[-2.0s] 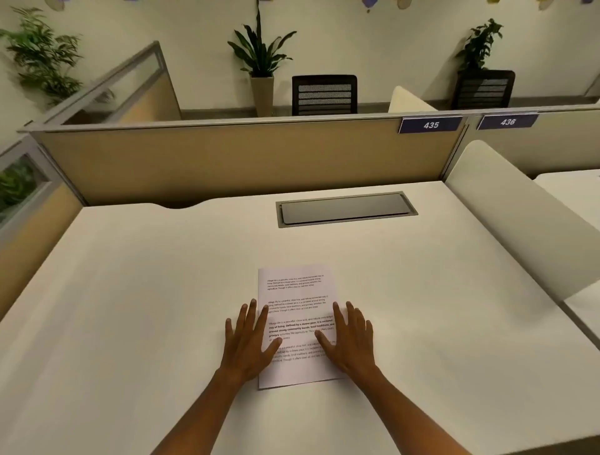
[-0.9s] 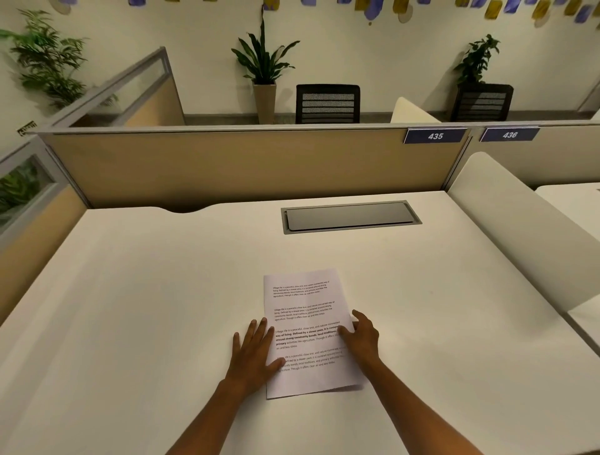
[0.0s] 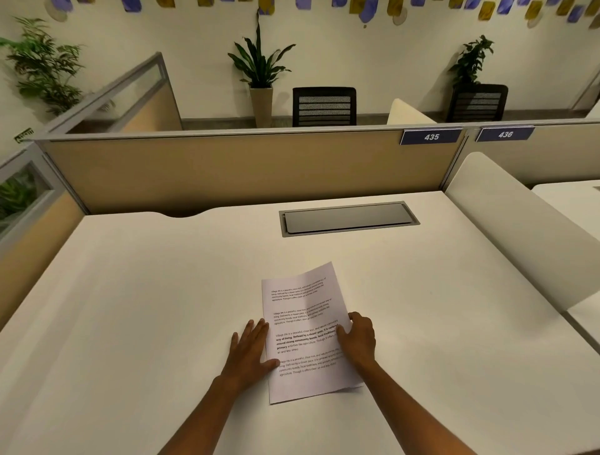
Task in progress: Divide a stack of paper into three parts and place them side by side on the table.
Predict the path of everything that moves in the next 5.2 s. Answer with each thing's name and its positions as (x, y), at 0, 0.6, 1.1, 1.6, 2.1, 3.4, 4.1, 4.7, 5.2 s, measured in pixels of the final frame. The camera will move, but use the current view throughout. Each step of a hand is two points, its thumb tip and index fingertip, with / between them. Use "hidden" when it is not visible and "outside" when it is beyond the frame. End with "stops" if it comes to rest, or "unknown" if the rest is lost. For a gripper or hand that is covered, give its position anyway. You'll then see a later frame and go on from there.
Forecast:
printed paper sheet: (307, 333) (306, 331) (312, 334) (310, 312) (308, 322) (384, 303) (401, 315) (407, 313) (407, 313)
printed paper sheet: hidden hidden hidden hidden hidden (269, 308) (278, 308) (318, 293) (330, 292)
left hand: (277, 356)/(263, 319) (278, 356)/(263, 318) (279, 356)/(263, 318) (266, 309)/(250, 304) (268, 324)/(276, 321) (233, 312)/(237, 312) (244, 313)/(247, 311) (282, 300)/(286, 299) (287, 299)/(289, 299)
right hand: (339, 325)/(347, 318) (327, 310)/(344, 303) (343, 322)/(345, 317) (345, 309)/(346, 304) (346, 312)/(340, 311) (423, 296)/(419, 301) (440, 307)/(448, 297) (361, 278)/(360, 276) (367, 282)/(367, 288)

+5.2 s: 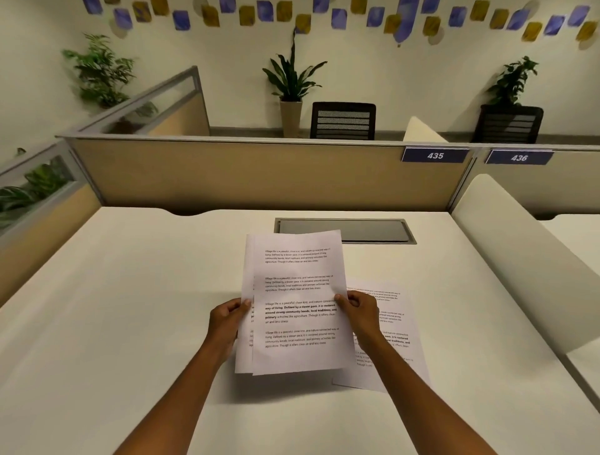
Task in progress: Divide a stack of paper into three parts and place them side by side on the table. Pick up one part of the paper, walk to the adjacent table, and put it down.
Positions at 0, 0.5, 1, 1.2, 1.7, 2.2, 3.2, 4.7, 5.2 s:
printed paper sheet: (300, 301) (296, 304) (282, 323) (283, 326) (273, 325) stops
printed paper sheet: (246, 302) (222, 307) (167, 303) (157, 298) (157, 299) (163, 305) (166, 316) stops
left hand: (250, 302)/(255, 302) (197, 313)/(201, 312) (120, 311)/(125, 309) (107, 306)/(112, 304) (105, 304)/(110, 302) (108, 306)/(113, 309) (97, 318)/(102, 312) (279, 347)/(279, 305) (343, 355)/(334, 315)
right hand: (336, 295)/(336, 301) (329, 301)/(333, 315) (308, 317)/(308, 323) (310, 321)/(317, 320) (231, 307)/(241, 301) (184, 318)/(184, 323) (189, 324)/(205, 316) (323, 338)/(352, 316) (383, 346)/(407, 324)

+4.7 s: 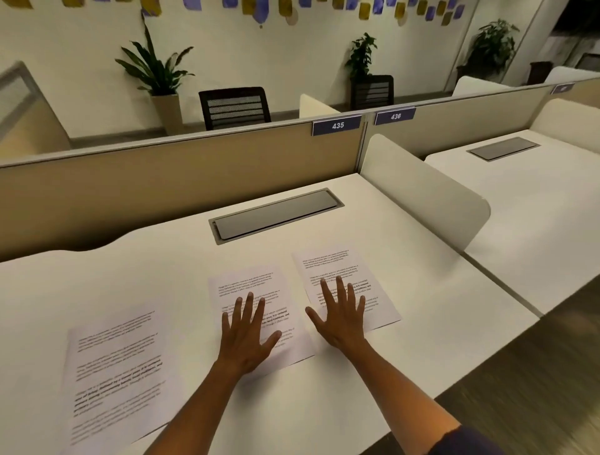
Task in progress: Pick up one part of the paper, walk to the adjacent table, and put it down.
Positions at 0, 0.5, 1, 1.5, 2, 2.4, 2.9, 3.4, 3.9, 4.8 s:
printed paper sheet: (344, 290) (344, 290) (347, 288) (342, 284) (349, 292) (361, 289) (428, 298) (549, 309) outside outside
left hand: (278, 331)/(258, 296) (329, 315)/(308, 286) (341, 313)/(321, 287) (345, 312)/(325, 288) (339, 308)/(323, 285) (334, 290)/(318, 274) (393, 299)/(393, 301) (508, 300)/(503, 305) outside outside
right hand: (309, 308)/(326, 279) (356, 294)/(366, 270) (362, 289)/(371, 270) (357, 280)/(366, 265) (373, 283)/(374, 279) (390, 294)/(392, 294) (464, 318)/(463, 319) (588, 335)/(587, 335) outside outside

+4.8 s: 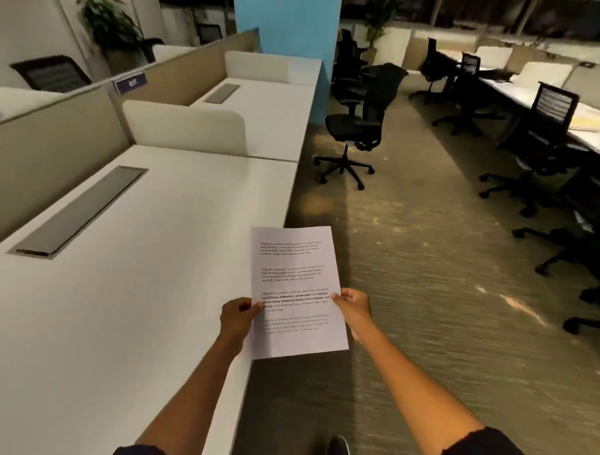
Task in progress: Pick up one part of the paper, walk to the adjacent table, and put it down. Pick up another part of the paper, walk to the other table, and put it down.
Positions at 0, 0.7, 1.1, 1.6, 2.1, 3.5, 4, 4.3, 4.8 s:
printed paper sheet: (296, 291) (165, 263) (152, 274) (147, 276) (136, 268) stops
left hand: (263, 304)/(262, 310) (144, 279)/(145, 287) (136, 289)/(140, 294) (153, 284)/(129, 289) (151, 296)/(114, 299) unknown
right hand: (332, 296)/(332, 296) (187, 230)/(186, 230) (170, 236)/(168, 235) (171, 244)/(165, 242) (155, 263)/(143, 250) unknown

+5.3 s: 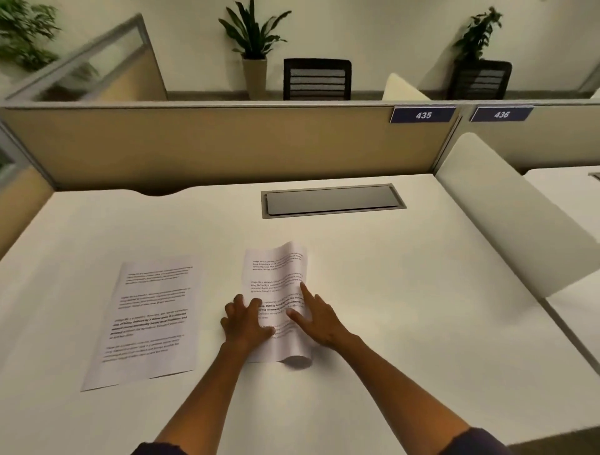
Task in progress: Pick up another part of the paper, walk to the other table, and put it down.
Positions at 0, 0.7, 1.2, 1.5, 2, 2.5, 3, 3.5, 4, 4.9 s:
printed paper sheet: (277, 302) (320, 304) (494, 349) outside outside outside outside outside outside outside
left hand: (276, 328)/(260, 302) (296, 311)/(271, 291) (457, 349)/(448, 356) outside outside outside outside outside outside outside
right hand: (287, 309)/(302, 283) (354, 308)/(352, 312) (541, 373)/(539, 372) outside outside outside outside outside outside outside

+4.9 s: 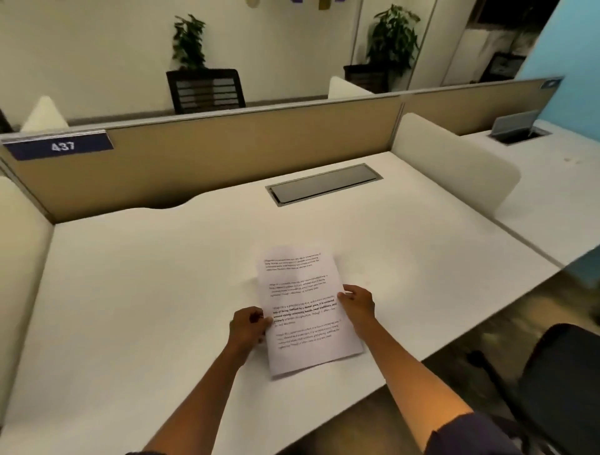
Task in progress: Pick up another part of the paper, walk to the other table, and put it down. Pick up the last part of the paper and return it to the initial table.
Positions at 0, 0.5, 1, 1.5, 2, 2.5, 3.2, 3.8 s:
printed paper sheet: (306, 307) (309, 287) (312, 271) (317, 265) stops
left hand: (270, 322)/(267, 323) (280, 303)/(277, 290) (294, 310)/(281, 284) (307, 305)/(292, 279) (310, 301)/(294, 275) (301, 295)/(285, 271) (253, 328)/(232, 302) outside
right hand: (340, 296)/(342, 288) (342, 272)/(340, 265) (333, 282)/(334, 273) (325, 288)/(334, 269) (326, 287)/(336, 267) (323, 280)/(335, 257) (274, 310)/(286, 278) outside

